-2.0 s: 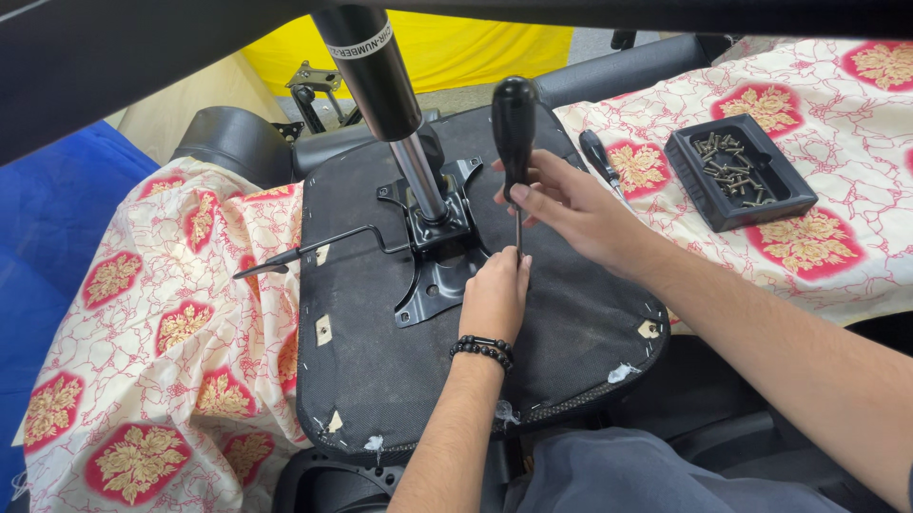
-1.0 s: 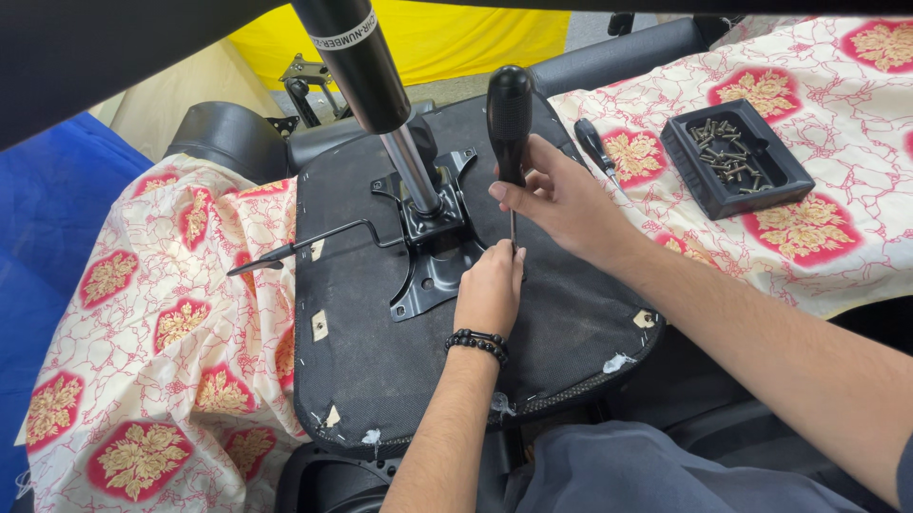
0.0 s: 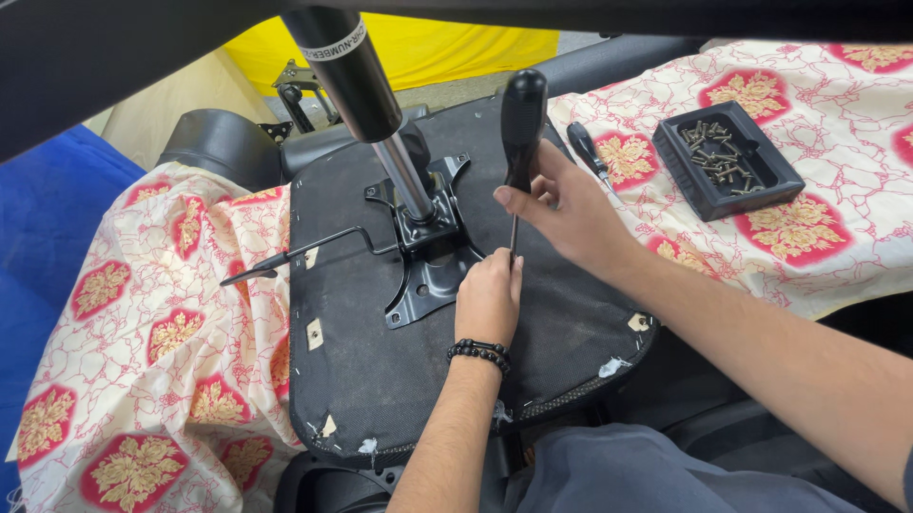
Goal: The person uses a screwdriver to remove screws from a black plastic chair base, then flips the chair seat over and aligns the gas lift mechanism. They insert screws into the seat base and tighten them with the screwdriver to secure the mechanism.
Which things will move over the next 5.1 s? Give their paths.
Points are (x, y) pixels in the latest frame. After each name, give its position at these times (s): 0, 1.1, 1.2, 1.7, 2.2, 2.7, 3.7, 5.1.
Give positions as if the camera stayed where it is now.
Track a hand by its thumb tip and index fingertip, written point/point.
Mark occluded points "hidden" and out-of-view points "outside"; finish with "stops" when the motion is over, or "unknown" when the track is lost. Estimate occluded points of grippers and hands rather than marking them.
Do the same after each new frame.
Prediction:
black-handled screwdriver with long thin shaft: (519, 167) (573, 135) (631, 95) (674, 186) (652, 166) (629, 173) stops
black-handled screwdriver with thick silver shaft: (595, 162) (595, 162) (595, 162) (595, 162) (595, 162) (631, 161) (716, 184) (652, 223)
left hand: (520, 258)/(510, 266) (519, 268)/(510, 266) (520, 272)/(515, 269) (525, 275)/(523, 267) (531, 292)/(523, 269) (540, 301)/(529, 270) (596, 190)/(602, 209) (571, 214)/(583, 226)
right hand: (496, 197)/(508, 172) (556, 160)/(545, 135) (607, 120)/(599, 104) (663, 180)/(661, 179) (639, 177)/(633, 161) (618, 206)/(602, 191) (642, 225)/(618, 218) (718, 185)/(713, 172)

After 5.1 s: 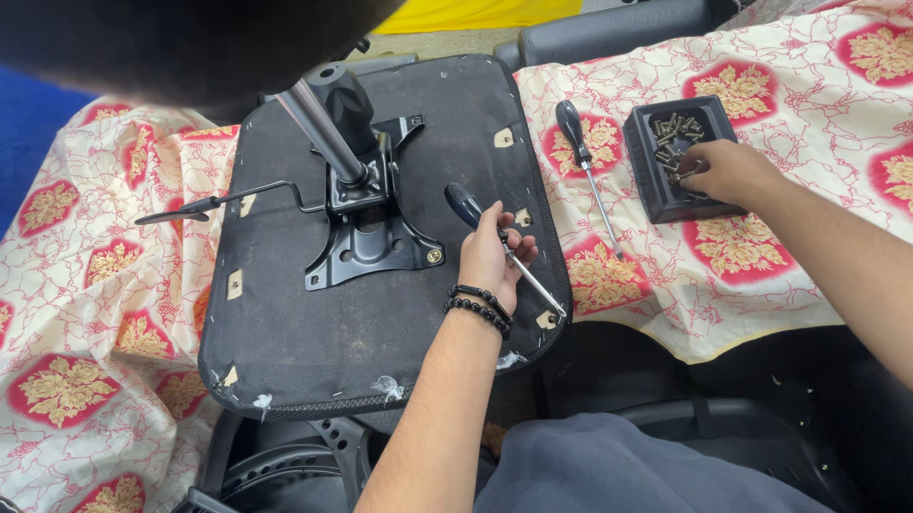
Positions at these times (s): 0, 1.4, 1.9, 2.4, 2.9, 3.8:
black-handled screwdriver with thick silver shaft: (498, 241) (348, 290) (229, 339) (256, 325) (376, 286) (372, 305)
long brass screw: hidden (478, 245) (433, 253) hidden hidden hidden
left hand: (496, 204)/(509, 218) (372, 244)/(378, 248) (280, 285)/(292, 289) (349, 261)/(359, 270) (389, 248)/(397, 257) (389, 249)/(396, 257)
right hand: (687, 186)/(686, 170) (486, 235)/(486, 232) (438, 251)/(443, 244) (655, 163)/(655, 166) (692, 182)/(686, 161) (680, 175)/(689, 164)

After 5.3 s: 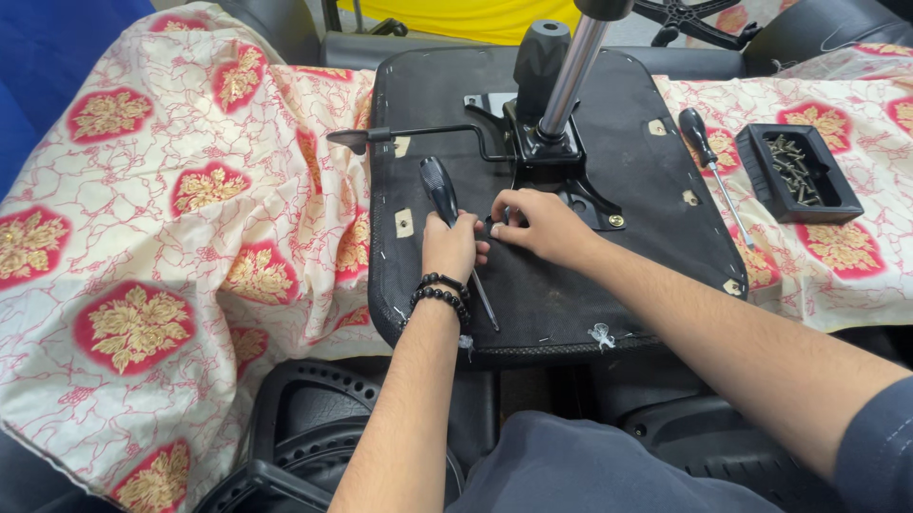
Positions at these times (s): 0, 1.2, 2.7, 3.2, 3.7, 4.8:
black-handled screwdriver with thick silver shaft: (458, 235) (466, 198) (462, 198) (458, 198) (465, 202) (564, 149)
left hand: (470, 213)/(467, 214) (497, 226)/(456, 213) (472, 205)/(451, 208) (468, 203)/(453, 208) (460, 167)/(468, 179) (515, 225)/(508, 216)
right hand: (495, 233)/(501, 219) (513, 215)/(510, 208) (493, 220)/(520, 220) (498, 236)/(517, 208) (477, 240)/(484, 259) (542, 193)/(541, 200)

